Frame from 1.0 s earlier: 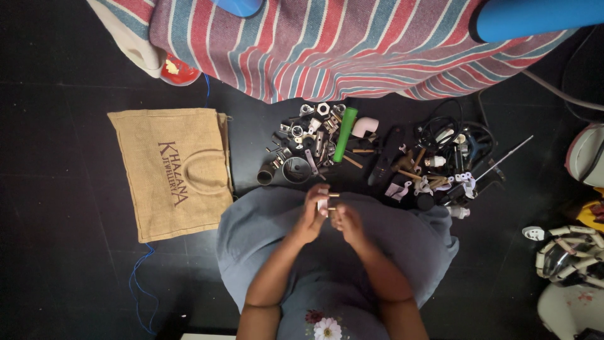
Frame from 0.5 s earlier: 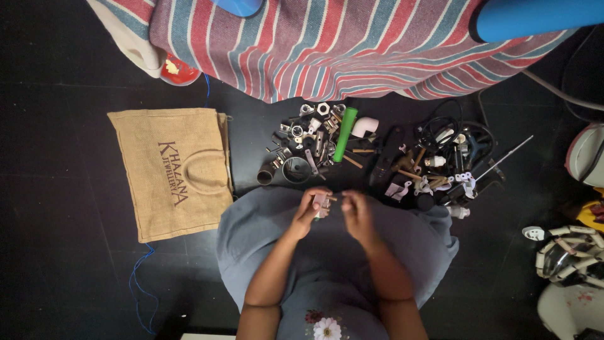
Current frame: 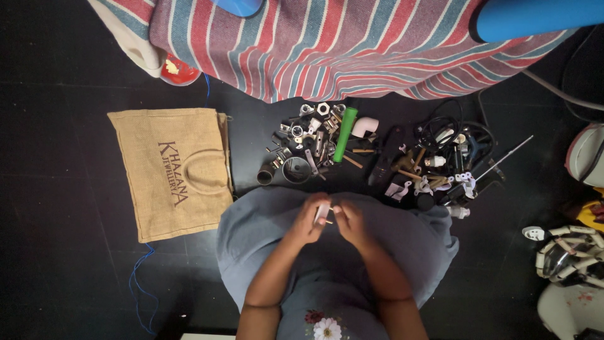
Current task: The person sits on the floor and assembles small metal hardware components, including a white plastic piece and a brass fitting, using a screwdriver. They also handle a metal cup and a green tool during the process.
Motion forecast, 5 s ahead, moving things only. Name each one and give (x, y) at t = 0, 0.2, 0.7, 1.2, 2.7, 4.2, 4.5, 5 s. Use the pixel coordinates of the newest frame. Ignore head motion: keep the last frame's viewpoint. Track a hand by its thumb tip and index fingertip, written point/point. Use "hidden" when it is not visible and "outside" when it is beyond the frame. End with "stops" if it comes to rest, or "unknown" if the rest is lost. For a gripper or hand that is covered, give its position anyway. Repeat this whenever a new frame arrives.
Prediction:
white plastic plug with brass pins: (322, 213) (326, 213) (320, 211) (313, 209) (322, 201) (399, 169) (391, 182) (391, 182)
left hand: (326, 216)/(327, 199) (328, 214)/(329, 199) (314, 205)/(324, 201) (307, 199)/(317, 194) (323, 201)/(324, 187) (251, 198)/(266, 177) (246, 197)/(259, 181) (258, 195)/(267, 180)
right hand: (337, 206)/(333, 205) (338, 204)/(333, 202) (325, 212)/(332, 210) (325, 209)/(327, 203) (332, 202)/(331, 198) (385, 170)/(402, 167) (337, 174)/(340, 166) (334, 153)/(343, 152)

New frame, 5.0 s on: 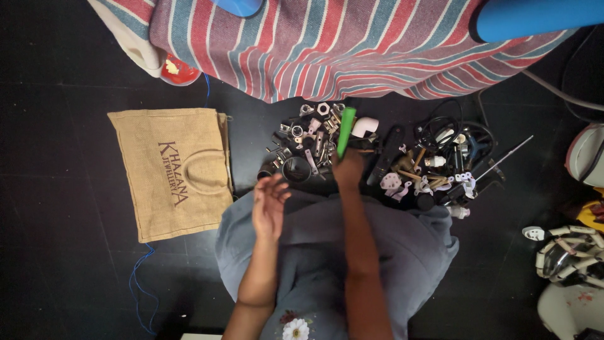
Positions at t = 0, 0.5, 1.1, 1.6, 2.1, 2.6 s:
green tool with black tip: (345, 130) (309, 218) (309, 207) (309, 208) (310, 235) (311, 249)
left hand: (259, 193)/(268, 179) (288, 208)/(284, 186) (298, 198)/(293, 192) (298, 197)/(292, 194) (303, 236)/(300, 224) (307, 253)/(316, 236)
right hand: (336, 152)/(345, 151) (331, 241)/(327, 227) (317, 226)/(324, 211) (315, 223)/(323, 208) (311, 247)/(312, 234) (313, 254)/(308, 233)

